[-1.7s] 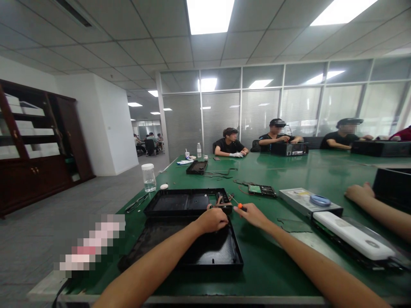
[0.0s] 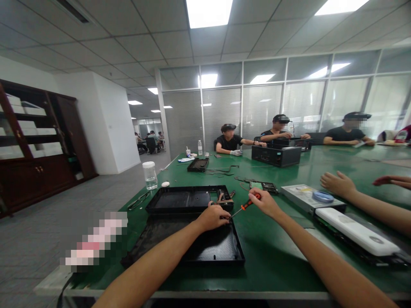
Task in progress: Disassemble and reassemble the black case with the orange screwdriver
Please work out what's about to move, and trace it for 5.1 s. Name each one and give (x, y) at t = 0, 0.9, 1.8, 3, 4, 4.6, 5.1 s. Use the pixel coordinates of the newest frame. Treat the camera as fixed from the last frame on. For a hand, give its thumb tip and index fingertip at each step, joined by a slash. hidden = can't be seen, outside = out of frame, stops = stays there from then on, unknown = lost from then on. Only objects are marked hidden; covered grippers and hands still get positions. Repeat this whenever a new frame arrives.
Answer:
orange-handled screwdriver: (244, 207) (241, 210) (237, 209) (241, 192) (244, 277) (248, 226) (250, 200)
black case cover with gold connector: (189, 240) (189, 240) (189, 240) (189, 240) (193, 244) (197, 200) (197, 200)
black case base with ribbon wires: (189, 199) (189, 199) (189, 199) (189, 199) (188, 200) (187, 231) (188, 239)
left hand: (229, 223)/(231, 220) (229, 224)/(231, 221) (228, 224)/(229, 221) (230, 231)/(230, 230) (196, 211)/(198, 207) (189, 264)/(190, 261) (203, 223)/(201, 217)
right hand: (249, 196)/(250, 200) (247, 202)/(248, 203) (239, 201)/(241, 202) (252, 194)/(249, 196) (257, 273)/(253, 273) (250, 212)/(240, 201) (246, 203)/(248, 209)

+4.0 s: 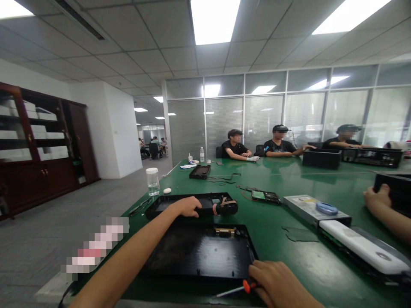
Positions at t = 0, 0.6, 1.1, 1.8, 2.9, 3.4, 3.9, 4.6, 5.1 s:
orange-handled screwdriver: (246, 287) (250, 234) (252, 209) (243, 208) (236, 214) (237, 214) (238, 212) (245, 213) (234, 214)
black case cover with gold connector: (196, 250) (200, 206) stops
black case base with ribbon wires: (191, 206) (190, 237) (191, 246) (189, 242) stops
left hand: (199, 217)/(201, 213) (193, 269)/(194, 266) (206, 230)/(204, 224) (209, 224)/(209, 225) (220, 219)/(220, 219) (228, 225)/(230, 226) stops
right hand: (259, 283)/(254, 283) (252, 221)/(242, 209) (248, 212)/(250, 217) (240, 213)/(246, 224) (236, 218)/(241, 224) (234, 217)/(241, 225) (238, 218)/(240, 219) (251, 203)/(252, 208) (239, 200)/(242, 205)

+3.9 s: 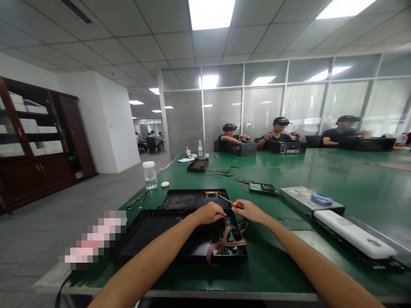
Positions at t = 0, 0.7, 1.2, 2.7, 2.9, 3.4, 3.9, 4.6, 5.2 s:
orange-handled screwdriver: (234, 204) (241, 206) (231, 206) (251, 190) (253, 185) (250, 209) hidden hidden (249, 210)
black case cover with gold connector: (195, 200) (195, 200) (195, 200) (195, 200) (195, 200) (195, 200) (194, 203) (185, 207) (190, 235)
black case base with ribbon wires: (184, 234) (184, 234) (184, 234) (184, 234) (184, 234) (184, 234) (193, 245) (189, 219) (187, 202)
left hand: (224, 217)/(228, 219) (223, 219)/(227, 217) (222, 218)/(226, 218) (222, 218)/(226, 218) (223, 216)/(225, 217) (202, 229)/(197, 223) (195, 215)/(197, 213) (194, 228)/(196, 224) (195, 267)/(196, 260)
right hand: (235, 210)/(237, 211) (248, 195)/(249, 200) (236, 193)/(239, 197) (258, 190)/(258, 196) (251, 193)/(253, 194) (239, 206)/(243, 218) (256, 282)/(248, 276) unknown

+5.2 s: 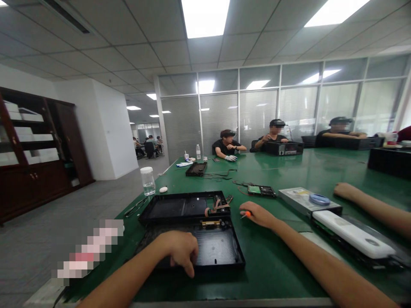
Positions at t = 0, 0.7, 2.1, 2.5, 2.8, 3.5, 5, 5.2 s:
orange-handled screwdriver: (248, 214) (242, 215) (238, 203) (241, 200) (245, 209) (242, 211) (231, 211) (241, 212)
left hand: (193, 277)/(195, 268) (226, 230)/(223, 231) (228, 228)/(230, 230) (228, 227)/(230, 226) stops
right hand: (243, 214)/(240, 212) (236, 215)/(235, 217) (243, 207)/(242, 203) (250, 196)/(248, 198) (249, 198)/(250, 204) (246, 201)/(247, 206) (230, 199)/(238, 202) (247, 196)/(247, 203)

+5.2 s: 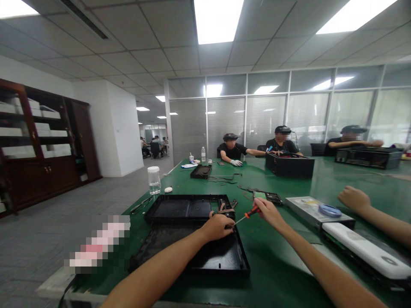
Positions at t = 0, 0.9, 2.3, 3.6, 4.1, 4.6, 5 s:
orange-handled screwdriver: (247, 216) (255, 196) hidden (244, 210) (240, 215) (244, 209) (245, 208)
black case cover with gold connector: (194, 247) (194, 247) (205, 195) (199, 206) stops
black case base with ribbon wires: (189, 209) (189, 209) (193, 220) (192, 239) (192, 240) (189, 241) (189, 241)
left hand: (232, 231)/(236, 227) (234, 233)/(233, 231) (200, 247)/(199, 243) (208, 223)/(208, 223) (214, 219)/(214, 219) (230, 223)/(233, 224) (230, 221)/(234, 222)
right hand: (254, 200)/(254, 208) (251, 206)/(252, 207) (247, 213)/(241, 198) (243, 212)/(248, 217) (238, 218)/(244, 226) (240, 212)/(246, 223) (241, 210)/(248, 220)

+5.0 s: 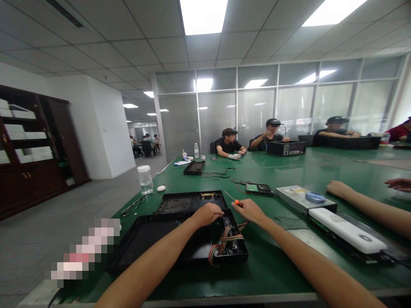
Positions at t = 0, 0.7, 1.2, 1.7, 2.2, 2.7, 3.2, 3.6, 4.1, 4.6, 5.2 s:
orange-handled screwdriver: (237, 202) (246, 203) (245, 200) (236, 206) (225, 204) (223, 203) (224, 202) (251, 197) (247, 189) (240, 273) (245, 262)
black case base with ribbon wires: (181, 240) (181, 240) (181, 240) (181, 240) (181, 240) (181, 240) (181, 240) (181, 240) (181, 240) (184, 242) (191, 238)
left hand: (222, 216)/(226, 217) (222, 219)/(225, 218) (222, 220)/(225, 218) (222, 219)/(225, 218) (221, 220)/(225, 220) (221, 220)/(224, 220) (220, 220)/(223, 220) (221, 219)/(225, 219) (203, 229)/(203, 228) (199, 214)/(195, 212) (193, 209)/(193, 208)
right hand: (233, 204)/(240, 214) (249, 188)/(248, 193) (257, 186)/(253, 191) (245, 194)/(244, 196) (226, 196)/(229, 193) (219, 193)/(226, 191) (221, 194)/(228, 194) (258, 188)/(257, 197) (239, 198)/(243, 198) (251, 272)/(241, 267) (250, 263)/(245, 261)

